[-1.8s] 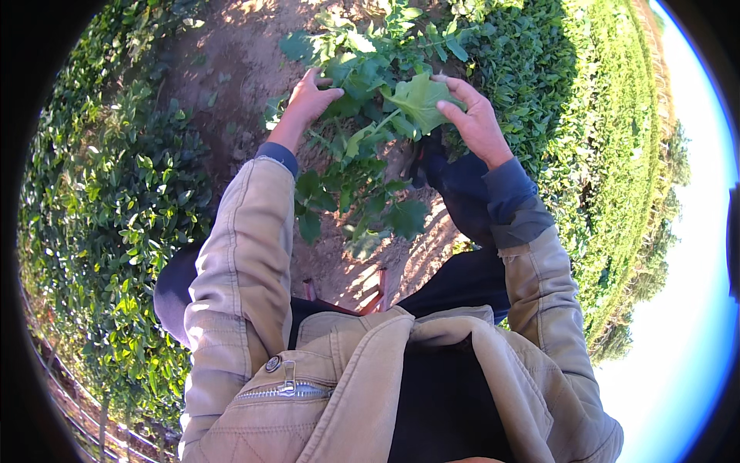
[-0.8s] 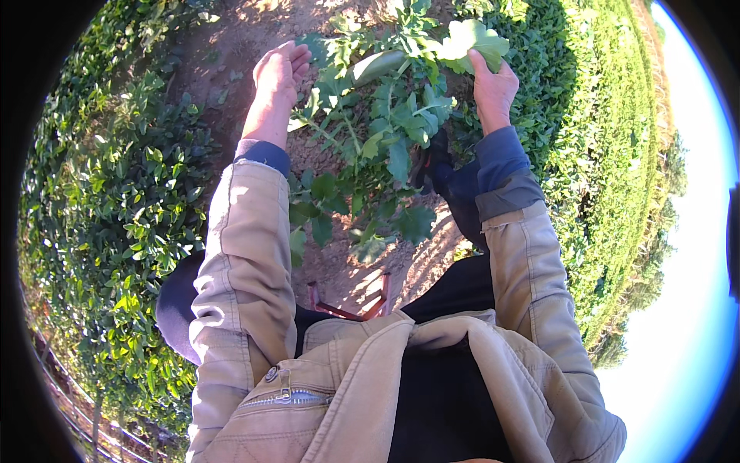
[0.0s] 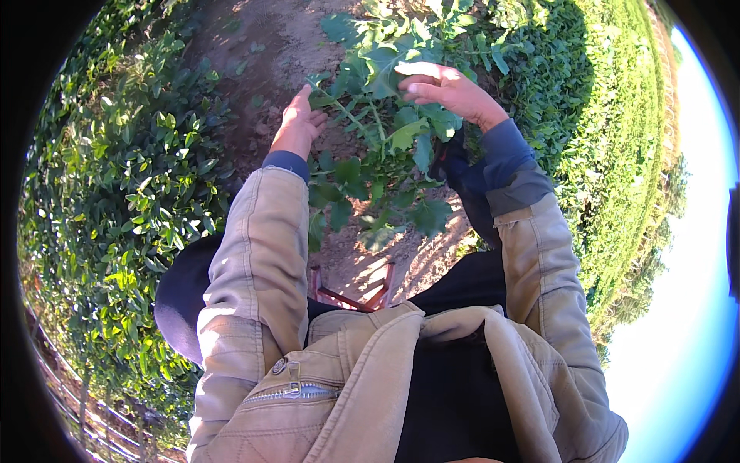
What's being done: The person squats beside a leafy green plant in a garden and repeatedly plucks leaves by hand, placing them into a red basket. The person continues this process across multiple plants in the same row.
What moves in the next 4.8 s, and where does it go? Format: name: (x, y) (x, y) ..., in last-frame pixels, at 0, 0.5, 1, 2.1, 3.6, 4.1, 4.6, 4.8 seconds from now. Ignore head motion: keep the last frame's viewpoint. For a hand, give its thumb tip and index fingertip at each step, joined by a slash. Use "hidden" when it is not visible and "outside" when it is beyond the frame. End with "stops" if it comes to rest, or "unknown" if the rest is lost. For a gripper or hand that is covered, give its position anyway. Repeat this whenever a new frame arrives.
broad green radish leaf: (387, 67) (371, 68) (387, 59) (392, 68) stops
long lobed radish leaf: (326, 93) (314, 91) (320, 82) (446, 79) (317, 93) (324, 91) (326, 83) (319, 82)
left hand: (309, 84)/(310, 99) (308, 82)/(316, 84) (310, 74)/(320, 76) (356, 67)/(322, 39) (374, 87)/(381, 67) (298, 87)/(285, 93) (308, 77)/(316, 75) (308, 80)/(311, 78)
right hand: (413, 85)/(402, 74) (364, 90)/(366, 94) (397, 79)/(388, 58) (454, 101)/(435, 75) (455, 156)/(454, 162) (461, 131)/(454, 133) (372, 75)/(376, 49) (362, 69)/(361, 50)

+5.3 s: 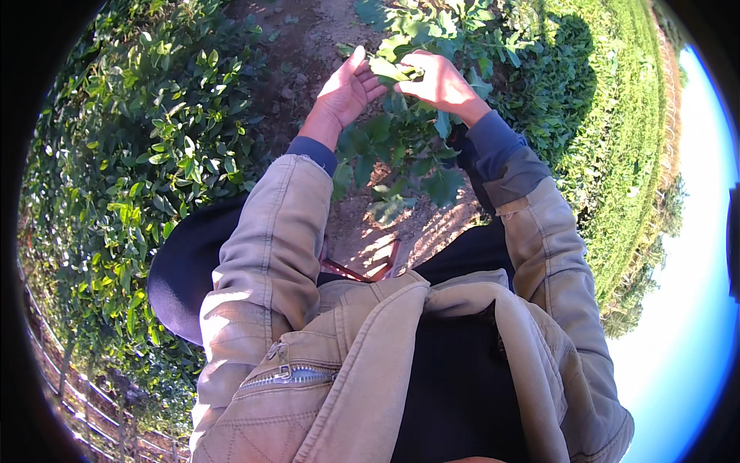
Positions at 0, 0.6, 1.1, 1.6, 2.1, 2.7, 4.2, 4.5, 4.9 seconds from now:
long lobed radish leaf: (387, 67) (353, 64) stops
radish leaf with wilted tip: hidden (325, 134) (321, 126) (322, 110) (316, 120) (352, 121) (382, 122) (386, 125) (386, 129)
left hand: (358, 48)/(376, 59) (291, 139)/(296, 149) (319, 126)/(319, 123) (330, 123)/(327, 120) (319, 133)/(314, 123) (349, 139)/(354, 120) (369, 132)/(365, 116) (375, 139)/(374, 126) (370, 134)/(366, 124)
right hand: (404, 85)/(401, 66) (442, 117)/(438, 100) (394, 121)/(389, 107) (379, 196)/(385, 175) (389, 198)/(383, 177) (362, 133)/(379, 119) (402, 137)/(392, 117) (405, 140)/(393, 120) (404, 134)/(401, 127)

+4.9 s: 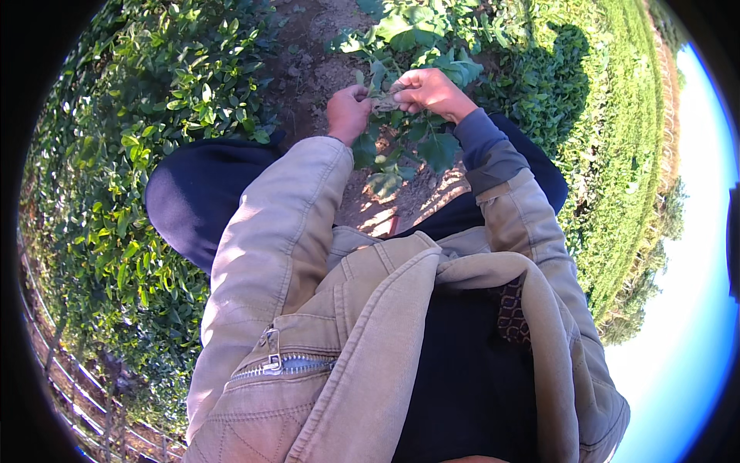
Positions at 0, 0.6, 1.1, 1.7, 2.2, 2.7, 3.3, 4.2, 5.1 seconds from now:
radish leaf with wilted tip: (383, 95) (341, 84) (301, 90) hidden hidden hidden hidden hidden hidden
large veined radish leaf: hidden hidden hidden hidden (446, 90) (446, 90) (438, 43) (409, 21) (478, 55)
left hand: (369, 101)/(365, 93) (341, 98)/(341, 82) (296, 89)/(289, 84) (529, 72)/(515, 92) (469, 75)/(460, 74) (469, 59)/(455, 52) (447, 39)/(446, 29) (418, 9)/outside (472, 55)/(501, 43)
right hand: (399, 94)/(397, 90) (406, 27)/(402, 16) (501, 93)/(494, 84) (503, 135)/(532, 104) (473, 89)/(472, 86) (474, 67)/(474, 67) (448, 61)/(455, 51) (447, 102)/(445, 96) (488, 44)/(483, 36)

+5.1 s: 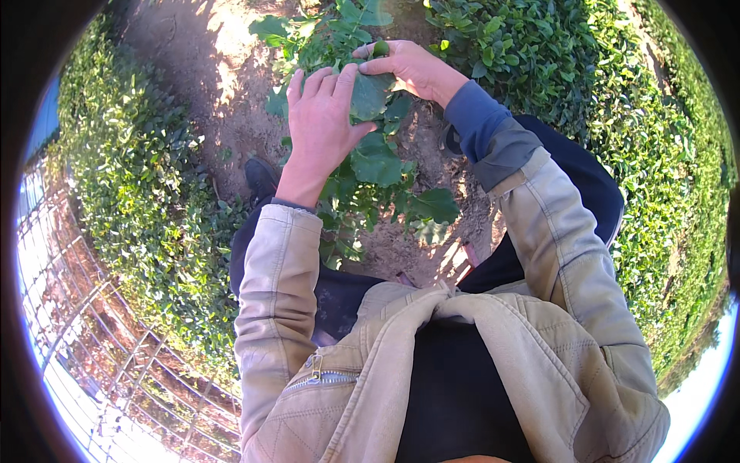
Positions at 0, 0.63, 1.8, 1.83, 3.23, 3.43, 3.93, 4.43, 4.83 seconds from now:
large veined radish leaf: (365, 93) (305, 75) (275, 89) (276, 88) (274, 90) (273, 88) (271, 83) (336, 101) (390, 76)
left hand: (354, 112)/(353, 68) (283, 75)/(290, 83) (252, 89)/(259, 86) (253, 88)/(260, 85) (252, 86)/(260, 85) (252, 85)/(260, 84) (250, 81)/(258, 79) (317, 110)/(315, 101) (417, 159)/(420, 121)
right hand: (357, 71)/(350, 56) (400, 84)/(399, 84) (399, 142)/(402, 138) (405, 144)/(409, 142) (398, 86)/(400, 84) (431, 74)/(435, 78) (385, 111)/(387, 107) (356, 84)/(362, 82) (441, 59)/(414, 76)

